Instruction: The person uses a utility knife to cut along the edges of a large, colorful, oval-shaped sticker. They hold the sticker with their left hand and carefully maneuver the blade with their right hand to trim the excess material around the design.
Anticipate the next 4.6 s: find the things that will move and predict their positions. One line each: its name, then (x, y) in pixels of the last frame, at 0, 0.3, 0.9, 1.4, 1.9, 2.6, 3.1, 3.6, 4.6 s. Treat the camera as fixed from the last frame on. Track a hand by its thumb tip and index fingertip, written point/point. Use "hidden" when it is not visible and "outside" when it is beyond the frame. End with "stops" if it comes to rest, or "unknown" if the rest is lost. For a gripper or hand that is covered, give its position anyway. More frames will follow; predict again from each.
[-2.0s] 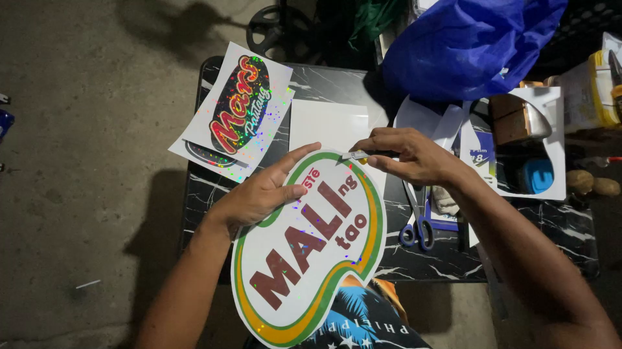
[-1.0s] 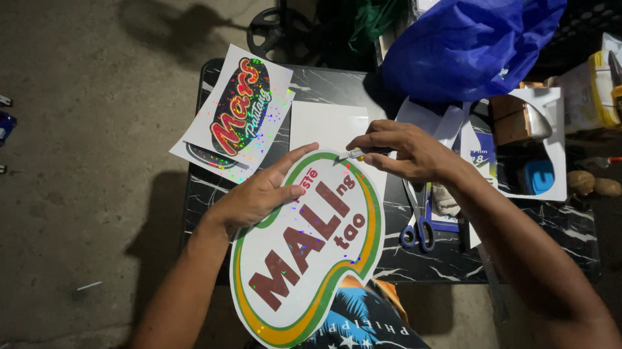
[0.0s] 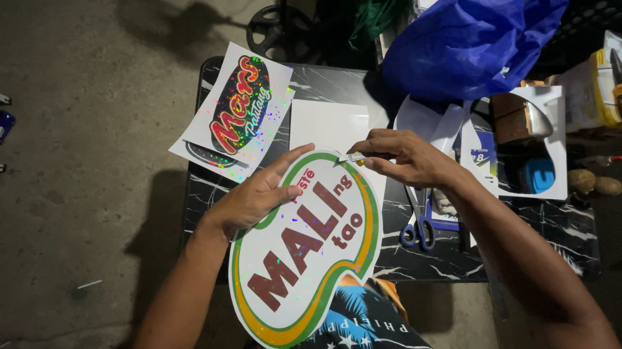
large oval MALI ng tao sticker: (302, 248) (302, 248) (302, 248) (301, 248) (299, 246) (297, 245) (295, 243) (292, 247) (289, 243)
yellow and black utility knife: (369, 157) (369, 158) (370, 160) (371, 162) (371, 164) (371, 166) (370, 167) (369, 173) (366, 178)
left hand: (302, 194)/(315, 150) (301, 192)/(314, 149) (302, 191)/(313, 149) (300, 191)/(311, 149) (298, 190)/(308, 148) (293, 188)/(301, 146) (289, 183)/(296, 143) (287, 188)/(293, 147) (281, 187)/(284, 146)
right hand: (366, 163)/(350, 152) (365, 164)/(350, 153) (365, 166)/(351, 156) (366, 167)/(352, 156) (367, 169)/(352, 158) (367, 170)/(352, 159) (368, 171)/(352, 161) (367, 178)/(354, 165) (362, 183)/(351, 170)

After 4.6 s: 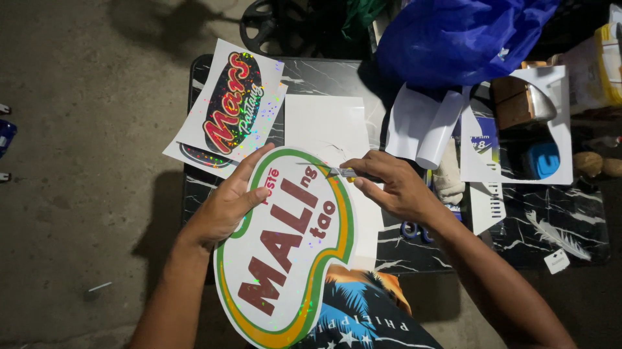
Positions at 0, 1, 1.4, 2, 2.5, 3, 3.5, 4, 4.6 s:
yellow and black utility knife: (361, 175) (358, 176) (358, 178) (357, 181) (358, 184) (358, 186) (357, 189) (357, 192) (356, 196)
right hand: (356, 182)/(345, 168) (354, 183)/(342, 169) (354, 184)/(343, 171) (354, 187)/(344, 175) (353, 190)/(343, 177) (354, 192)/(344, 177) (353, 196)/(345, 181) (353, 198)/(343, 183) (352, 203)/(344, 186)

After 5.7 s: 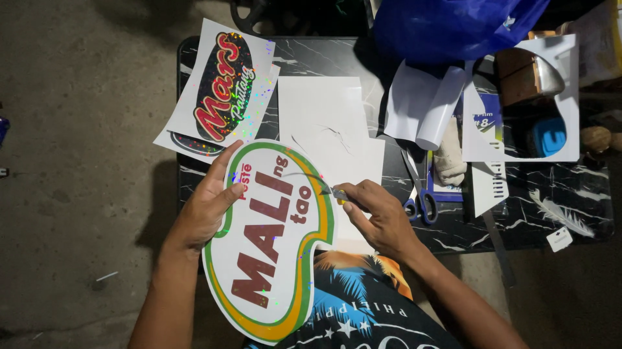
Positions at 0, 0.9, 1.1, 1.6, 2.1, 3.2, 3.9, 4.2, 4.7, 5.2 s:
large oval MALI ng tao sticker: (268, 239) (264, 240) (263, 240) (261, 241) (261, 242) (267, 224) stops
yellow and black utility knife: (350, 200) (346, 207) (345, 208) (341, 215) (340, 215) (344, 177) (342, 184) stops
left hand: (245, 185)/(244, 144) (241, 185)/(238, 145) (239, 186)/(236, 145) (233, 188)/(228, 148) (231, 190)/(227, 151) (226, 177)/(214, 136) (225, 178)/(216, 140) stops
right hand: (345, 205)/(338, 188) (342, 215)/(335, 195) (342, 216)/(335, 197) (338, 222)/(331, 203) (335, 223)/(330, 204) (341, 184)/(331, 168) (338, 191)/(329, 175) stops

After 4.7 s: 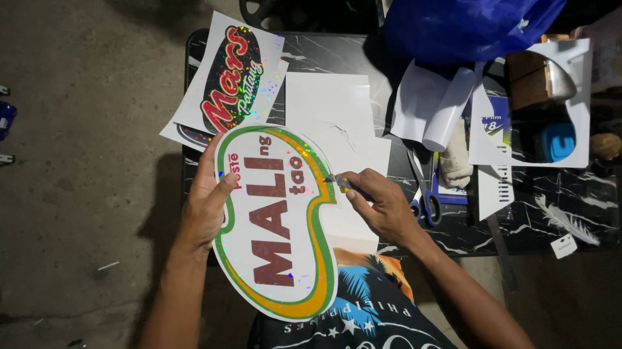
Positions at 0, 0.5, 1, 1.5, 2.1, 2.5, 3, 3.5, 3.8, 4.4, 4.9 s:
yellow and black utility knife: (352, 186) (352, 186) (351, 190) (351, 199) (352, 208) (352, 210) (367, 210) (367, 211) (372, 212) (380, 176) (371, 183)
left hand: (235, 173)/(226, 133) (235, 174)/(224, 134) (233, 177)/(223, 137) (234, 179)/(223, 140) (233, 178)/(223, 141) (237, 179)/(224, 140) (229, 175)/(217, 135) (232, 171)/(217, 127) (232, 171)/(218, 126) (234, 170)/(221, 126) (232, 171)/(216, 119)
right hand: (348, 193)/(340, 178) (348, 193)/(338, 175) (347, 197)/(339, 180) (346, 206)/(340, 189) (348, 215)/(342, 197) (349, 218)/(342, 200) (369, 214)/(359, 203) (339, 212)/(336, 210) (348, 212)/(345, 216) (362, 180)/(359, 174) (365, 194)/(354, 179)

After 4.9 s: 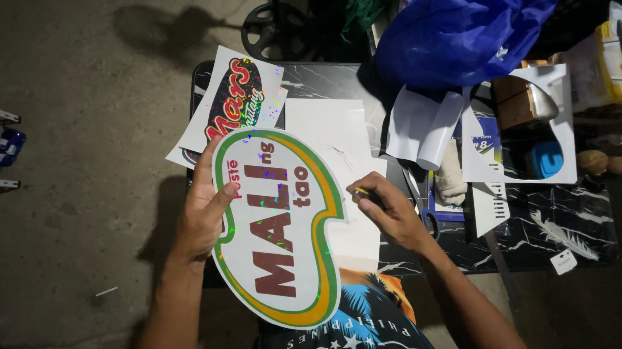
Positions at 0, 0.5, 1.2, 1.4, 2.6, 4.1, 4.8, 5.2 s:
yellow and black utility knife: (367, 195) (364, 204) (357, 206) (355, 207) (354, 213) (355, 215) (360, 219) (381, 215)
right hand: (362, 205)/(351, 191) (360, 212)/(350, 199) (353, 214)/(345, 200) (350, 216)/(343, 203) (348, 220)/(341, 208) (351, 222)/(344, 210) (356, 229)/(346, 219) (357, 214)/(350, 210)

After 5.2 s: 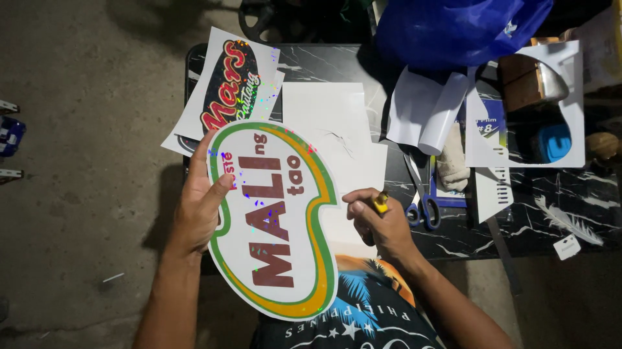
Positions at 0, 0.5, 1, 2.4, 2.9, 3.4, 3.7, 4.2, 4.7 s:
large oval MALI ng tao sticker: (272, 220) (272, 218) (272, 219) (322, 214) (334, 215) (347, 217) (346, 219) (330, 220) (327, 237)
yellow and black utility knife: (379, 207) (390, 189) (380, 201) (396, 160) (410, 157) (429, 166) (429, 170) (419, 158) (371, 147)
right hand: (354, 205)/(347, 201) (367, 180)/(368, 193) (352, 196)/(346, 201) (374, 165)/(374, 164) (388, 164)/(388, 163) (406, 170)/(404, 169) (408, 174)/(405, 173) (391, 167)/(392, 167) (349, 167)/(349, 168)

